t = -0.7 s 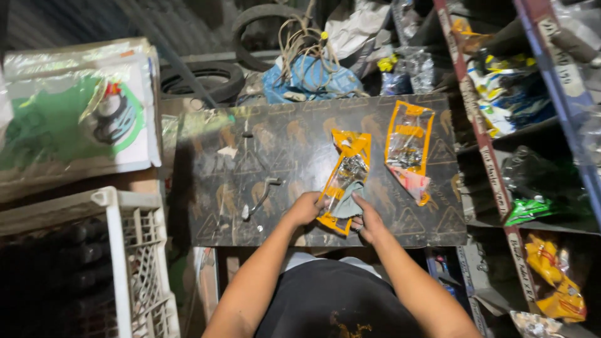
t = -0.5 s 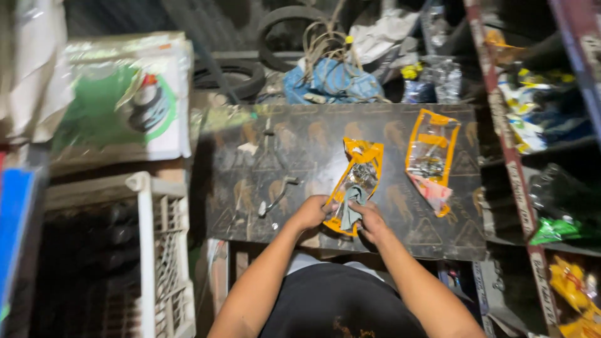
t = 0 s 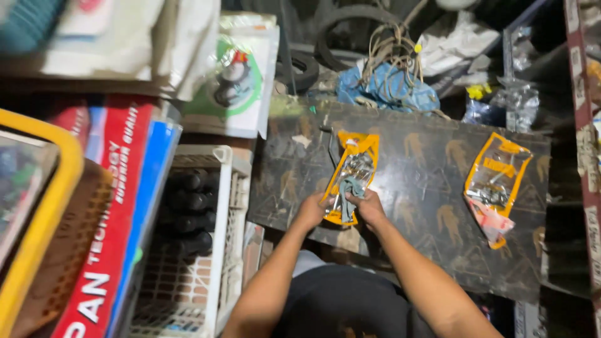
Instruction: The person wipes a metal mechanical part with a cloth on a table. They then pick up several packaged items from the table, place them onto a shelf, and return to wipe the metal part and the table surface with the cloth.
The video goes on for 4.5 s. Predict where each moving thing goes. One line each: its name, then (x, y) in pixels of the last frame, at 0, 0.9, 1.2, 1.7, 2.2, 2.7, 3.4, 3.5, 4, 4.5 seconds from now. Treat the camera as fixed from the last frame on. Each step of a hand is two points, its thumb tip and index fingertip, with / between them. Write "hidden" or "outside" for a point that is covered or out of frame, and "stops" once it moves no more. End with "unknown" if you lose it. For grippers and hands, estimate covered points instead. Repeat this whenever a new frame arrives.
orange-edged plastic parts packet: (352, 176) (337, 174) stops
orange-edged parts packet with pink label: (495, 185) (495, 185) (493, 184) (451, 195) (434, 184) (429, 185) (440, 198) (435, 196) (433, 191) (436, 186)
grey-green cloth: (349, 195) (431, 207) (478, 225) (417, 241) (470, 180) (447, 173) (418, 191) (414, 190) (426, 189) (446, 211)
left hand: (332, 199)/(331, 202) (356, 209)/(359, 199) (407, 224)/(412, 224) (409, 227)/(402, 229) (408, 208)/(406, 195) (408, 221)/(402, 206) (395, 210)/(397, 205) (392, 210)/(394, 205) stops
right hand: (342, 193)/(346, 193) (439, 216)/(448, 211) (484, 227)/(496, 234) (418, 247)/(416, 238) (445, 196)/(462, 181) (432, 199)/(438, 191) (407, 224)/(407, 208) (411, 226)/(412, 205) (435, 210)/(438, 204) (420, 206)/(422, 207)

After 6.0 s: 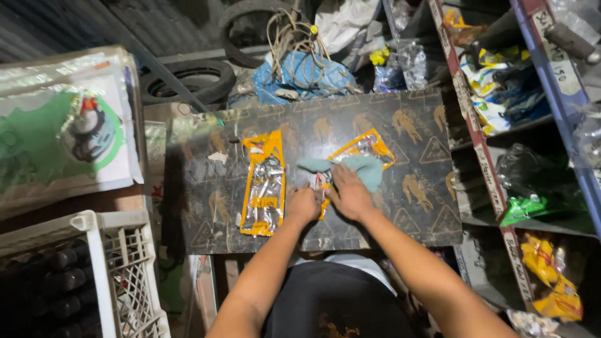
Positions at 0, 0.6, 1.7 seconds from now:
grey-green cloth: (352, 171) (376, 158) (378, 150)
right hand: (325, 189)/(332, 170) (359, 164)/(361, 152) (353, 160)/(364, 142)

